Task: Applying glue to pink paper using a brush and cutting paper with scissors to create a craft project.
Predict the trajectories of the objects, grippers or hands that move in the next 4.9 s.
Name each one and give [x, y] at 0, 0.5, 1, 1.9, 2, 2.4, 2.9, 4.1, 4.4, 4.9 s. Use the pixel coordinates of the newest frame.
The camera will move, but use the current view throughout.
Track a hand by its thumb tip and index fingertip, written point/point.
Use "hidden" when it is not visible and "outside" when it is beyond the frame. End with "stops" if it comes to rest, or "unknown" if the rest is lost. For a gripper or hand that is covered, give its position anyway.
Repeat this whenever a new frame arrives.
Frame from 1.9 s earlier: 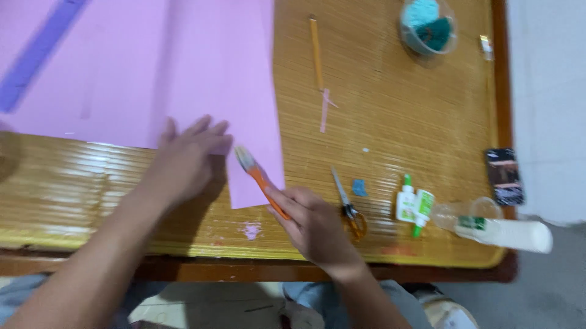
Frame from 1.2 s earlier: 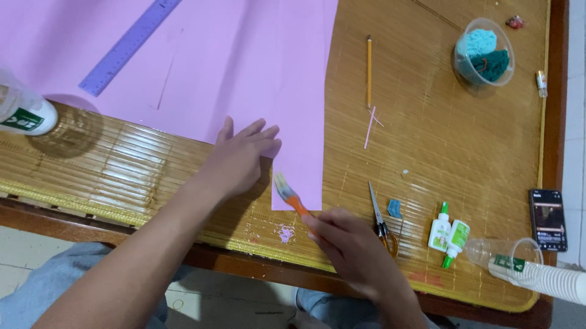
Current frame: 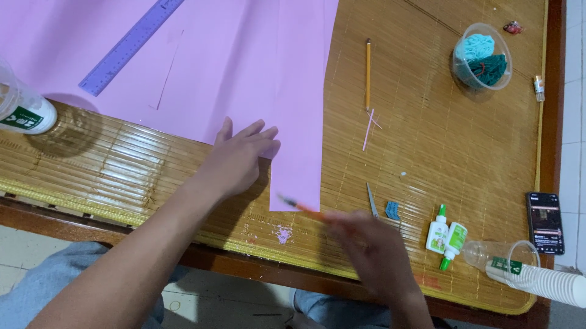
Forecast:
orange-handled paintbrush: [313, 214] [344, 177] [341, 174] [353, 181] [353, 181] [370, 182] outside outside [368, 172] [342, 185]
left hand: [238, 160]/[276, 141] [243, 156]/[275, 146] [243, 155]/[275, 145] [244, 155]/[277, 139] [243, 155]/[277, 139] [255, 162]/[272, 142] [323, 166]/[324, 143] [276, 154]/[285, 137] [242, 172]/[267, 136] [231, 160]/[269, 143]
right hand: [333, 230]/[325, 218] [363, 182]/[360, 182] [358, 181]/[355, 179] [366, 185]/[363, 185] [365, 186]/[362, 186] [391, 188]/[392, 186] outside outside [396, 170]/[393, 173] [359, 188]/[353, 188]

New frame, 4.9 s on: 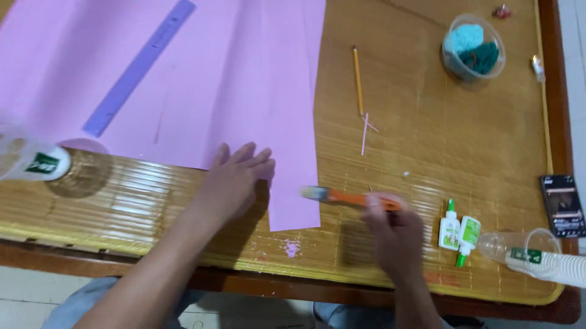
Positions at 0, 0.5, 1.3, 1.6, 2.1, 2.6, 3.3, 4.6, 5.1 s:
orange-handled paintbrush: [351, 198] [331, 198] [313, 196] [344, 193] [316, 194] [339, 190] [355, 188] [355, 186] [321, 224]
left hand: [238, 187]/[273, 164] [235, 187]/[268, 169] [236, 185]/[270, 170] [237, 187]/[270, 171] [235, 191]/[267, 170] [230, 182]/[264, 165] [238, 187]/[266, 153] [238, 188]/[271, 161] [243, 188]/[272, 161]
right hand: [369, 200]/[363, 200] [352, 200]/[346, 197] [335, 201]/[330, 196] [359, 196]/[355, 194] [339, 200]/[333, 193] [356, 194]/[350, 195] [372, 191]/[369, 190] [374, 189]/[368, 191] [337, 242]/[327, 229]

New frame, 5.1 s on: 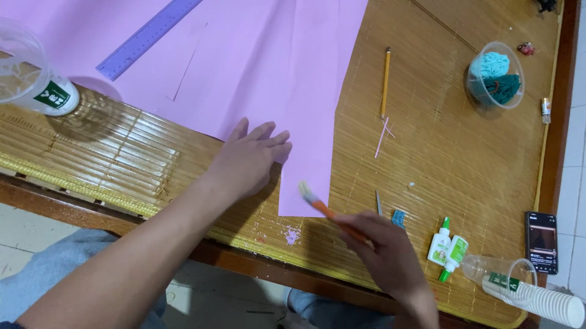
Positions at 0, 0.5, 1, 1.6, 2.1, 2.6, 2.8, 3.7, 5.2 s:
orange-handled paintbrush: [331, 214] [330, 213] [341, 210] [360, 198] [361, 192] [356, 215] [368, 194] [336, 209] [321, 215]
right hand: [343, 234]/[336, 220] [342, 232]/[335, 220] [357, 221]/[349, 222] [377, 213]/[370, 201] [380, 211]/[375, 198] [369, 223]/[361, 216] [379, 211]/[377, 197] [339, 238]/[331, 221] [327, 236]/[320, 221]

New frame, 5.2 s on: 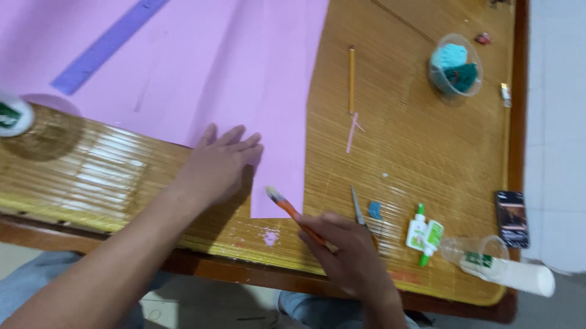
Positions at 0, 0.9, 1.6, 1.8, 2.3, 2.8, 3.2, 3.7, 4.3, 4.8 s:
orange-handled paintbrush: [295, 215] [274, 222] [308, 217] [313, 210] [343, 192] [341, 176] [335, 180] [309, 180] [331, 190] [399, 203]
left hand: [230, 168]/[260, 148] [225, 166]/[258, 153] [218, 167]/[259, 146] [219, 168]/[260, 147] stops
right hand: [302, 235]/[294, 220] [283, 249]/[269, 232] [326, 231]/[315, 219] [332, 209]/[320, 208] [363, 193]/[353, 194] [354, 185]/[350, 178] [351, 187]/[346, 180] [331, 187]/[323, 180] [359, 186]/[348, 184] [423, 200]/[411, 203]

